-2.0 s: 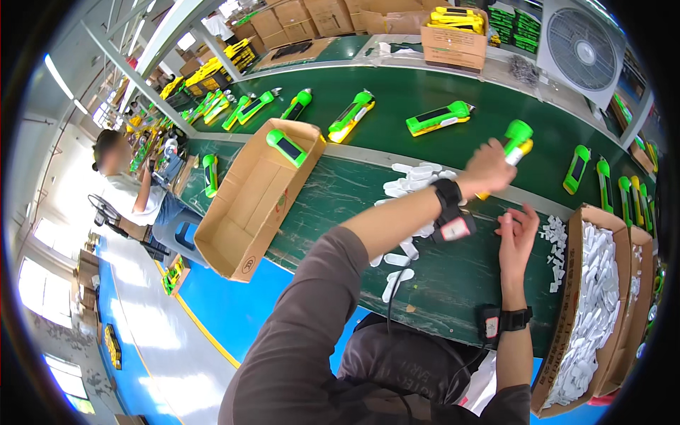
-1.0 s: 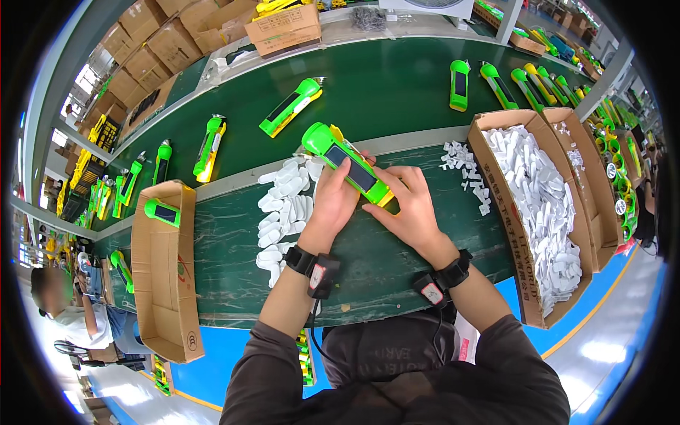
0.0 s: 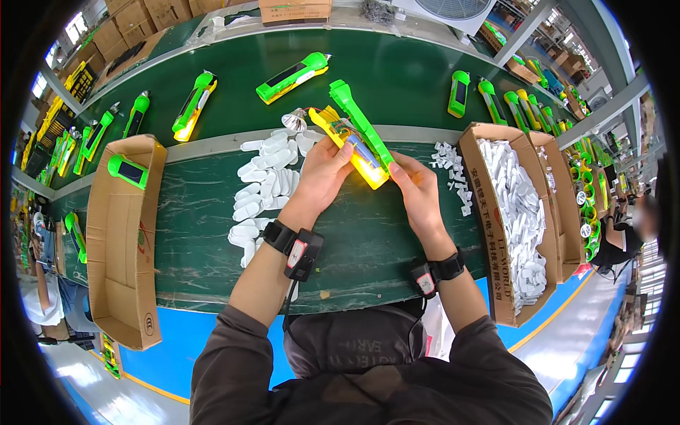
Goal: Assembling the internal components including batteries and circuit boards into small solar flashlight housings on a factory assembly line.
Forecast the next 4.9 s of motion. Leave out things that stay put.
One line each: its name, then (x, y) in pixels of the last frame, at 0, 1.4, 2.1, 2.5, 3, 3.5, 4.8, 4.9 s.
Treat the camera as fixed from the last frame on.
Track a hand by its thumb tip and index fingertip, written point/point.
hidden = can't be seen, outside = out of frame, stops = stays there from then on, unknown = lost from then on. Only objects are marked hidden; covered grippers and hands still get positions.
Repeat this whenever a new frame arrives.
green and yellow solar flashlight: (354, 136) (354, 139) (355, 136) (347, 145) (368, 172) (361, 170) (350, 150) (346, 149)
left hand: (349, 140)/(356, 131) (334, 133)/(355, 127) (339, 134)/(354, 122) (355, 144)/(359, 132) (381, 175)/(382, 151) (377, 167)/(378, 145) (358, 148)/(355, 132) (355, 149)/(354, 131)
right hand: (392, 164)/(386, 152) (376, 178)/(375, 162) (374, 180)/(375, 161) (369, 189)/(375, 165) (340, 120)/(337, 88) (328, 108)/(333, 79) (347, 125)/(355, 118) (351, 126)/(359, 120)

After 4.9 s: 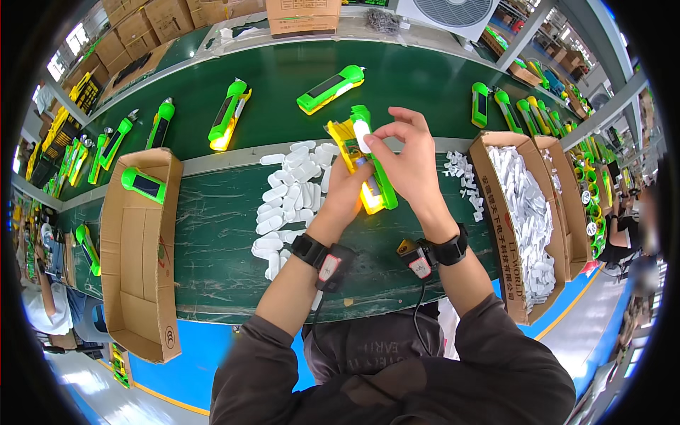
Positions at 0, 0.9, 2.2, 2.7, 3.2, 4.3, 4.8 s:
green and yellow solar flashlight: (363, 161) (348, 149) (360, 166) (362, 177) (380, 172) (376, 158) (380, 157)
white oval plastic cover: (362, 135) (344, 151) hidden hidden (361, 156) hidden (364, 154)
left hand: (373, 162)/(370, 144) (375, 161)/(364, 138) (340, 141)/(370, 141) (327, 139)/(363, 141) (370, 164)/(377, 151) (390, 177)/(378, 142) (392, 178)/(375, 139)
right hand: (371, 140)/(377, 135) (356, 155)/(363, 153) (371, 198)/(375, 173) (371, 211)/(376, 197) (442, 169)/(452, 168) (398, 150)/(396, 143) (379, 149)/(387, 134)

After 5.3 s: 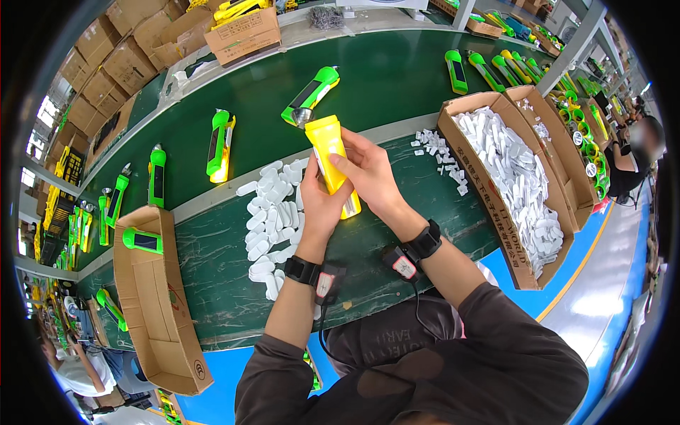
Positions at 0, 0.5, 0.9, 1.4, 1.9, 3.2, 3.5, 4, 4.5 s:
green and yellow solar flashlight: (334, 165) (314, 146) (256, 109) (270, 107) stops
green and yellow solar flashlight: (311, 95) (311, 95) (311, 95) (311, 95) (332, 139) (326, 164) (329, 163) (329, 163) (322, 160)
small white switch cap: (334, 147) (302, 128) hidden hidden hidden hidden hidden hidden hidden
left hand: (353, 176)/(330, 143) (329, 153)/(307, 133) (261, 111)/(246, 107) (319, 105)/(294, 79) (353, 155)/(334, 142) (310, 168)/(331, 151) (304, 167)/(327, 151) (309, 168)/(331, 155) (334, 175)/(332, 161)
right hand: (331, 157)/(334, 130) (365, 127)/(347, 122) (363, 136)/(346, 133) (366, 135)/(352, 131) (357, 144)/(356, 134) (359, 184)/(355, 162) (360, 183)/(355, 162) (354, 182)/(352, 165) (319, 185)/(313, 170)

